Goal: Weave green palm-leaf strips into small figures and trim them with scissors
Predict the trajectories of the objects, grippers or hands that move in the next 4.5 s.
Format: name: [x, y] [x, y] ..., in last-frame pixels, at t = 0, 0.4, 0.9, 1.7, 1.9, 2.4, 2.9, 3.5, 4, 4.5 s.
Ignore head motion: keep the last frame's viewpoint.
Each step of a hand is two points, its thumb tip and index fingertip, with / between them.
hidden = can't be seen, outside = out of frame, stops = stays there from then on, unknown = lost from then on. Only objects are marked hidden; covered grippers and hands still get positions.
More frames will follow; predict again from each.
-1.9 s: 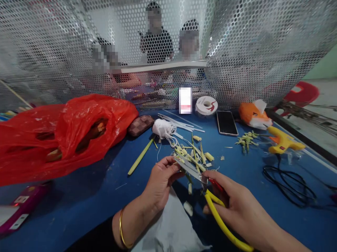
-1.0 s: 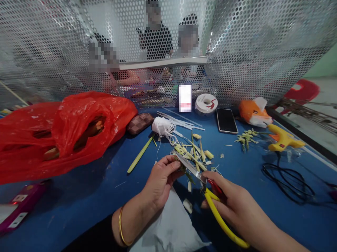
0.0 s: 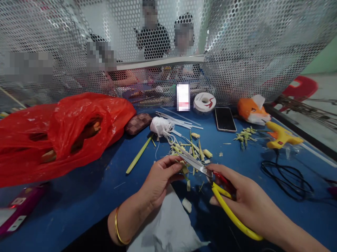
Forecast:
scissors with red and yellow handles: [213, 178] [214, 176] [214, 175] [223, 178] [250, 201] stops
small woven leaf figure: [184, 169] [185, 173] [184, 171] [180, 161] [180, 163] [184, 171] [187, 167] stops
left hand: [185, 165]/[183, 161] [187, 166]/[181, 163] [187, 170]/[182, 160] [180, 165]/[176, 154] [182, 167]/[175, 154] [184, 166]/[182, 164] [192, 175]/[188, 165] [195, 177]/[190, 171] [196, 177]/[190, 177] [195, 177]/[191, 174]
right hand: [212, 194]/[204, 170] [211, 192]/[207, 169] [213, 188]/[209, 166] [213, 165]/[210, 158] [183, 168]/[186, 169] [188, 167]/[190, 168] [191, 162]/[193, 163] [187, 165]/[192, 169] [190, 159]/[196, 165] [189, 161]/[194, 167]

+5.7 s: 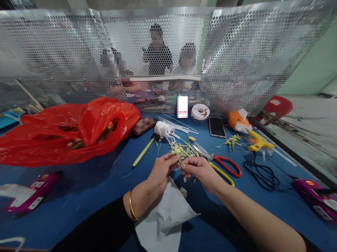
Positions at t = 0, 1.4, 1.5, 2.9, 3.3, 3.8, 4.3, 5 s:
scissors with red and yellow handles: [215, 160] [215, 160] [215, 160] [231, 151] [235, 143] [234, 142] stops
pile of leaf scraps: [183, 150] [183, 150] [183, 150] [183, 150] [197, 148] [194, 151] [187, 147] [189, 150]
left hand: [182, 155]/[179, 156] [189, 173]/[186, 158] [190, 173]/[191, 163] [238, 242]/[229, 224] [205, 163]/[204, 161] [222, 200]/[223, 168] [216, 182]/[220, 168] [224, 190]/[220, 189]
right hand: [180, 165]/[182, 170] [172, 193]/[165, 166] [173, 187]/[167, 165] [229, 158]/[224, 146] [232, 151]/[231, 141] [229, 150]/[229, 141] stops

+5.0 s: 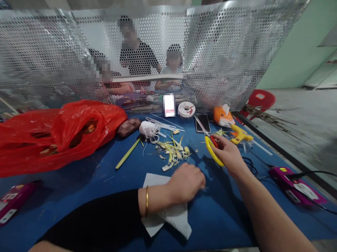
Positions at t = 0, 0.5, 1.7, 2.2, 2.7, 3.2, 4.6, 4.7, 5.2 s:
scissors with red and yellow handles: [209, 139] [203, 141] [200, 143] [201, 145] [184, 165] [183, 165] [198, 163] stops
white paper tissue: [168, 212] [166, 205] [181, 191] stops
long green leaf: [128, 153] [128, 153] [128, 153] [128, 153] [131, 149] [117, 150] [165, 143] [166, 143] [165, 147]
short pale stalk piece: [176, 132] [176, 132] [176, 132] [181, 171] [180, 172] [180, 172] hidden hidden hidden
left hand: [204, 185]/[201, 185] [170, 186]/[169, 184] [177, 131]/[174, 132] [179, 168]/[179, 168] [132, 152]/[128, 152] [113, 159]/[111, 164] [173, 152]/[167, 155] [169, 149]/[167, 155] [169, 149]/[167, 151]
right hand: [207, 146]/[208, 136] [204, 150]/[205, 139] [202, 152]/[203, 140] [202, 153]/[202, 141] [194, 169]/[186, 159] [191, 160]/[187, 156] [170, 163]/[172, 161] [171, 160]/[172, 161] [170, 158]/[169, 163]

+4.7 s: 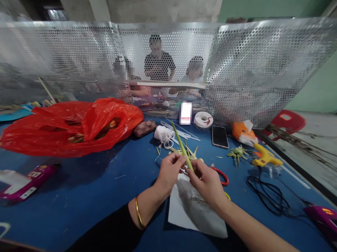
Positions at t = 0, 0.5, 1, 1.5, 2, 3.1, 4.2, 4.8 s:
long green leaf: [183, 149] [183, 154] [183, 154] [182, 156] [181, 156] [185, 153] [187, 153] [189, 150]
left hand: [188, 157]/[184, 163] [187, 157]/[184, 159] [188, 156]/[183, 159] [191, 164]/[190, 161] [191, 164]/[190, 162] [188, 159]/[184, 160] [192, 161]/[186, 158] [188, 168]/[182, 152]
right hand: [187, 169]/[188, 170] [187, 167]/[185, 172] [189, 165]/[187, 175] [192, 165]/[192, 173] [192, 165]/[191, 173] [190, 167]/[193, 173] [193, 161]/[195, 166] [193, 166]/[195, 170]

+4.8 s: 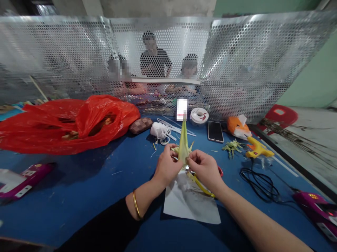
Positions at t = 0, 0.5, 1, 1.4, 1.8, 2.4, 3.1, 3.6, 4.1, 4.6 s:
long green leaf: [184, 144] [189, 144] [189, 144] [183, 147] [195, 150] [189, 155] [186, 164] [191, 153] [190, 153] [188, 150]
left hand: [183, 161]/[178, 147] [178, 154]/[180, 146] [188, 157]/[183, 155] [183, 151]/[178, 153] [186, 160]/[183, 163] [189, 158]/[184, 155] [179, 153]/[184, 150] [186, 163]/[188, 160] [189, 171]/[192, 152] [185, 170]/[189, 143]
right hand: [188, 159]/[190, 163] [185, 165]/[187, 167] [185, 169]/[185, 171] [184, 168]/[187, 171] [188, 152]/[193, 154] [193, 152]/[197, 156] [192, 156]/[196, 160] [197, 149]/[201, 153] [195, 148]/[197, 151] [193, 151]/[195, 155]

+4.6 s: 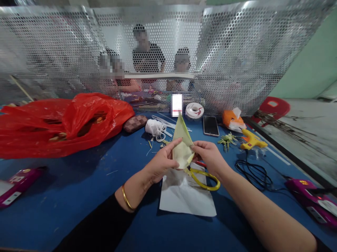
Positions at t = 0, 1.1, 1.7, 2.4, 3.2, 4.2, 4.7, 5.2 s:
scissors with red and yellow handles: [195, 170] [194, 167] [203, 151] [194, 150] stops
white paper tissue: [186, 193] [186, 193] [186, 193] [186, 193] [174, 165] [199, 152] [212, 143] [217, 140]
long green leaf: [182, 146] [166, 138] [164, 145] [163, 144] hidden [194, 183] [196, 179] [185, 169]
left hand: [179, 167]/[183, 139] [173, 153]/[166, 133] [167, 165]/[164, 141] [166, 164]/[163, 140] unknown
right hand: [188, 146]/[189, 150] [206, 172]/[196, 158] [214, 156]/[208, 148] [190, 163]/[191, 151] [181, 180]/[172, 174] [200, 154]/[202, 156] [209, 148]/[205, 144] [218, 145]/[217, 134]

